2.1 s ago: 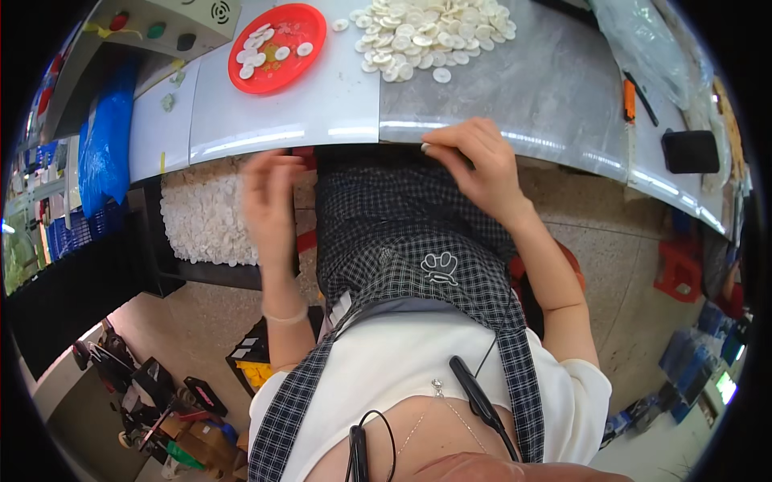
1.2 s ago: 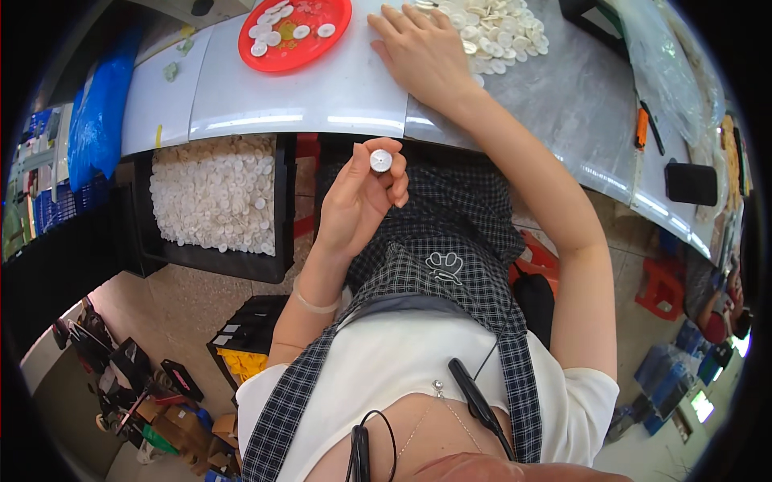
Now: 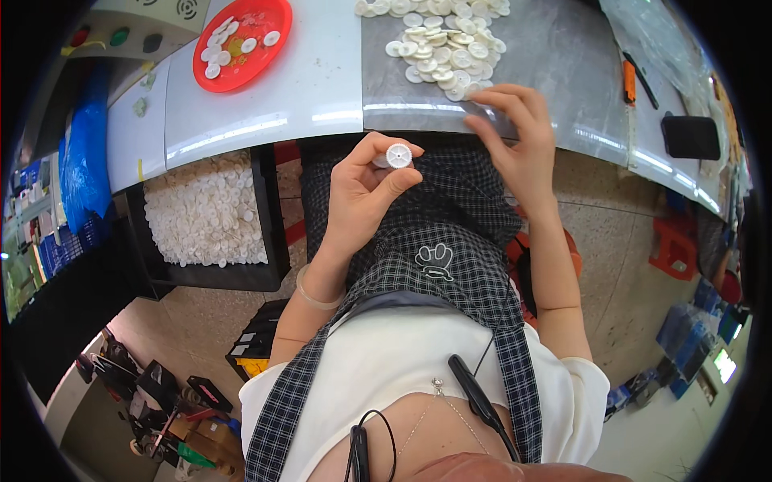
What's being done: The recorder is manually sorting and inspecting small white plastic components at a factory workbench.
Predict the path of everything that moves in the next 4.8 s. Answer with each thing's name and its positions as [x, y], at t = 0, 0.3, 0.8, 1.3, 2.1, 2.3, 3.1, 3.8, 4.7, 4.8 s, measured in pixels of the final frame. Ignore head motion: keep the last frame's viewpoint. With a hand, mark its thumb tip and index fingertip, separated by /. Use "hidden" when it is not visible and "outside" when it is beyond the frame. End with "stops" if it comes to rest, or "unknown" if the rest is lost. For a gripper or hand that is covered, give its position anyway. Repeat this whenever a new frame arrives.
handful of white plastic discs: [397, 155] [403, 160] [391, 165] [394, 168] [400, 161] [406, 164] [399, 172] stops
white plastic disc: hidden hidden [439, 93] [419, 135] [400, 155] hidden hidden hidden hidden hidden
white plastic disc: hidden hidden hidden [456, 93] [454, 96] [431, 146] [399, 155] hidden hidden hidden
white plastic disc: hidden hidden hidden [443, 92] [443, 92] [443, 92] [442, 95] [412, 165] hidden hidden
left hand: [417, 174]/[413, 154] [424, 178]/[418, 157] [381, 147]/[397, 151] [387, 144]/[407, 148] [372, 138]/[413, 149] [388, 142]/[422, 143] [385, 146]/[418, 151] [389, 144]/[433, 160] [383, 145]/[429, 163] [382, 142]/[431, 162]
right hand: [477, 116]/[481, 99] [457, 115]/[458, 98] [436, 107]/[440, 90] [430, 146]/[430, 134] [456, 106]/[462, 94] [434, 162]/[444, 101] [442, 135]/[448, 116] [428, 91]/[427, 76] [421, 137]/[415, 131] [427, 118]/[423, 104]

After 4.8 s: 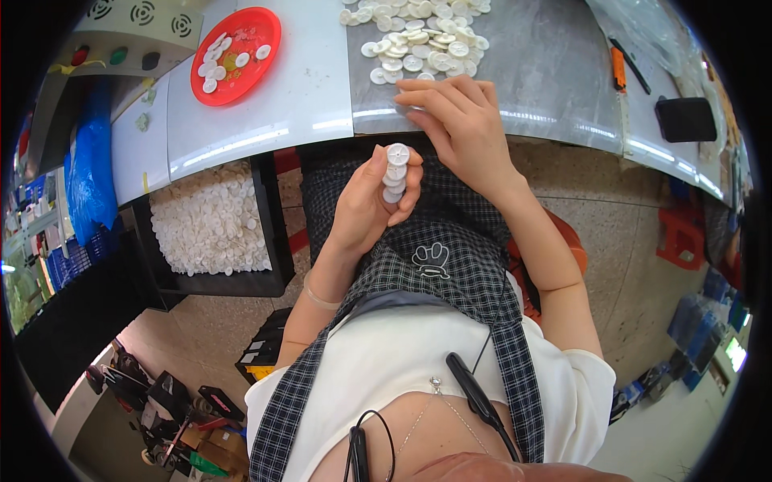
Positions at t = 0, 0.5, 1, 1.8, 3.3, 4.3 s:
handful of white plastic discs: [394, 175] [390, 171] [390, 171] [391, 173] [400, 192] [396, 188]
left hand: [371, 145]/[420, 161] [370, 143]/[415, 152] [225, 70]/[224, 51] [367, 142]/[422, 155] [391, 148]/[432, 170] [384, 149]/[420, 161]
right hand: [413, 118]/[408, 105] [434, 132]/[431, 126] [435, 126]/[434, 121] [424, 115]/[424, 103] [418, 153]/[411, 124] [407, 184]/[407, 101]

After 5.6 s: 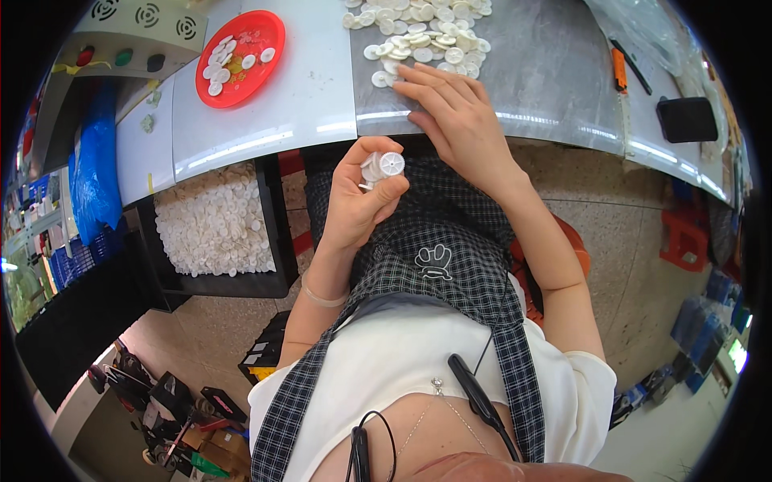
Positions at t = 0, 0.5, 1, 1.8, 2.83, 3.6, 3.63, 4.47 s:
handful of white plastic discs: [379, 169] [385, 173] [373, 175] [299, 198] [321, 200] [385, 199] [389, 200] [388, 191]
white plastic disc: hidden hidden hidden hidden hidden [422, 106] [424, 105] [399, 166]
left hand: [405, 178]/[399, 149] [391, 174]/[393, 151] [374, 153]/[395, 151] [285, 170]/[296, 176] [306, 160]/[325, 153] [392, 157]/[410, 160] [394, 156]/[413, 159] [382, 153]/[404, 174]
right hand: [417, 111]/[402, 90] [429, 137]/[434, 116] [423, 112]/[405, 90] [332, 165]/[317, 153] [404, 172]/[384, 153] [437, 115]/[430, 104] [437, 114]/[431, 101] [415, 147]/[409, 117]

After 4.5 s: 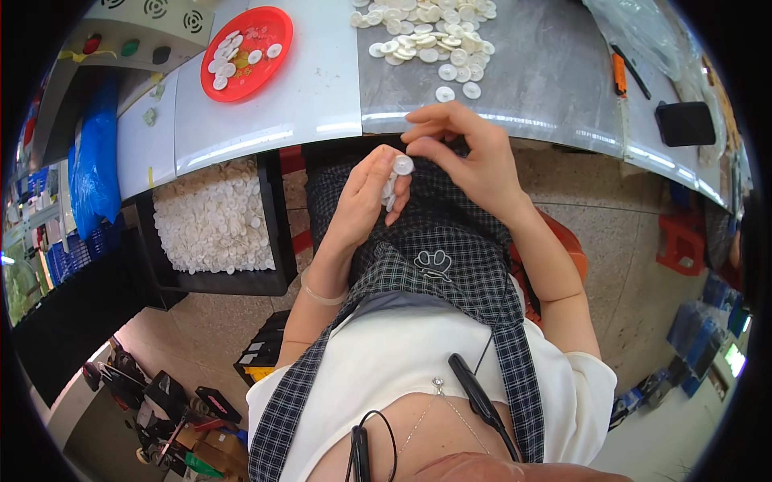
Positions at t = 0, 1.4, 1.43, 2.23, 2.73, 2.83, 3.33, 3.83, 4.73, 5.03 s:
handful of white plastic discs: [391, 188] [399, 195] [399, 194] [411, 193] [405, 190] [406, 190] [410, 190] [402, 192] [393, 186] [390, 182]
white plastic disc: [445, 94] [445, 94] [445, 94] [423, 168] hidden hidden hidden hidden hidden hidden
white plastic disc: [472, 90] [472, 90] [472, 90] [472, 90] [453, 134] [449, 143] [422, 164] hidden hidden hidden
white plastic disc: hidden hidden hidden [444, 74] [444, 74] [444, 74] [444, 74] [444, 74] [431, 83] [426, 118]
left hand: [386, 150]/[407, 172] [388, 161]/[432, 163] [386, 160]/[430, 162] [403, 150]/[440, 168] [399, 149]/[435, 160] [401, 151]/[434, 161] [397, 152]/[438, 166] [391, 150]/[426, 166] [380, 158]/[415, 146] [381, 158]/[412, 144]
right hand: [419, 145]/[414, 116] [432, 161]/[441, 118] [438, 149]/[442, 111] [454, 133]/[451, 113] [456, 142]/[457, 133] [453, 144]/[453, 134] [435, 138]/[432, 117] [444, 121]/[442, 113] [441, 121]/[432, 105] [438, 140]/[430, 127]

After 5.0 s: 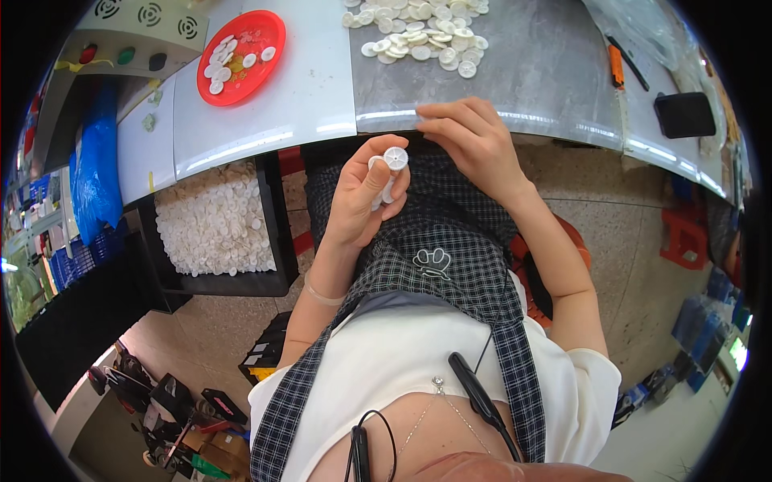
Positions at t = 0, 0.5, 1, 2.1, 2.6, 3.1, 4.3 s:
handful of white plastic discs: [386, 181] [219, 85] [183, 227] hidden hidden hidden hidden
handful of white plastic discs: hidden hidden hidden [409, 163] [410, 165] [425, 164] hidden
left hand: [376, 157]/[408, 142] [208, 62]/[220, 47] [152, 224]/[162, 213] [426, 172]/[435, 142] [436, 190]/[433, 153] [399, 148]/[445, 151] [344, 144]/[344, 142]
right hand: [435, 138]/[426, 124] [435, 136]/[435, 134] [434, 131]/[434, 129] [447, 88]/[444, 74] [452, 104]/[460, 88] [427, 178]/[433, 125] [445, 136]/[440, 131]

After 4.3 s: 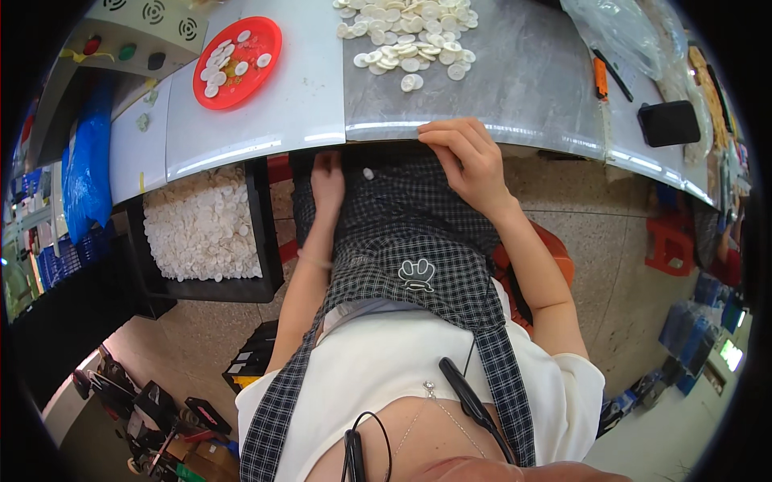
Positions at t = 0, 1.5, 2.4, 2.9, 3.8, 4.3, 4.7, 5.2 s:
handful of white plastic discs: hidden [372, 188] [380, 189] [392, 190] [399, 187] [401, 195] [399, 190] [397, 184]
white plastic disc: hidden [426, 95] [425, 152] [418, 175] hidden hidden hidden hidden
white plastic disc: hidden hidden [427, 105] [427, 105] [432, 133] [411, 176] hidden hidden
left hand: [334, 151]/[333, 150] [345, 147]/[387, 183] [347, 148]/[395, 178] [375, 155]/[418, 161] [398, 168]/[410, 162] [395, 164]/[430, 170] unknown
right hand: [433, 144]/[429, 139] [430, 106]/[437, 105] [418, 178]/[425, 142] [408, 203]/[421, 162] [440, 137]/[441, 127] [426, 168]/[420, 150] [448, 103]/[443, 71] [442, 136]/[440, 120]

